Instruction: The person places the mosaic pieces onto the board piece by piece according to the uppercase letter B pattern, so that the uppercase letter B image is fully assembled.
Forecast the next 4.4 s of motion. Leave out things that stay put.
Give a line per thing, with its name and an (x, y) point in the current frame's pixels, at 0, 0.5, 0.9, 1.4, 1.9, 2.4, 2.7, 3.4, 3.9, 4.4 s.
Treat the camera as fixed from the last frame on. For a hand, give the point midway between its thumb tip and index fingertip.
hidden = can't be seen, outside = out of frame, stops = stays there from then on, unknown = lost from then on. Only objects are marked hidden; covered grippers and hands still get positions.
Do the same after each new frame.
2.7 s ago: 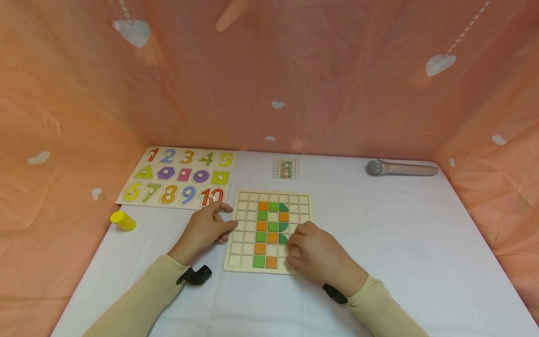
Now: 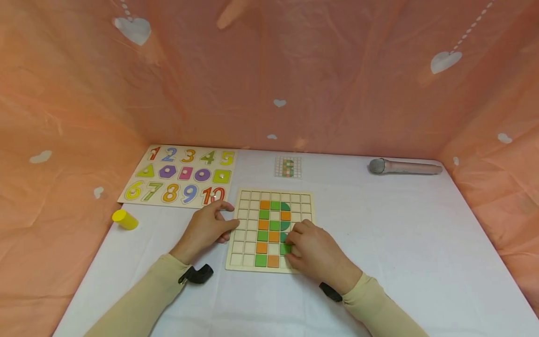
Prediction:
dark green quarter-circle mosaic tile: hidden hidden hidden (322, 234) (322, 234) (325, 228) (326, 228) (326, 230) (310, 240) hidden
right hand: (285, 252) (284, 252) (298, 240) (322, 236) (320, 237) (327, 231) (328, 231) (323, 232) (307, 243) unknown

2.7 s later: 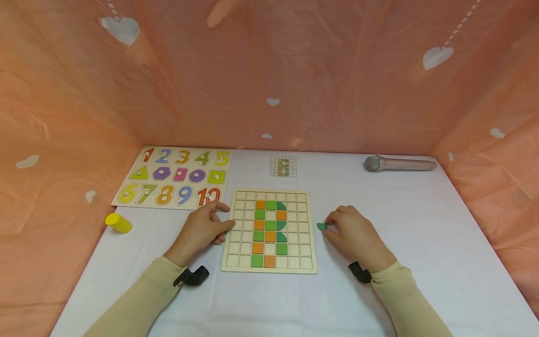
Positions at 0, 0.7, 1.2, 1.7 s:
dark green quarter-circle mosaic tile: (322, 227) (322, 229) (306, 239) hidden
right hand: (325, 229) (319, 230) (303, 242) unknown

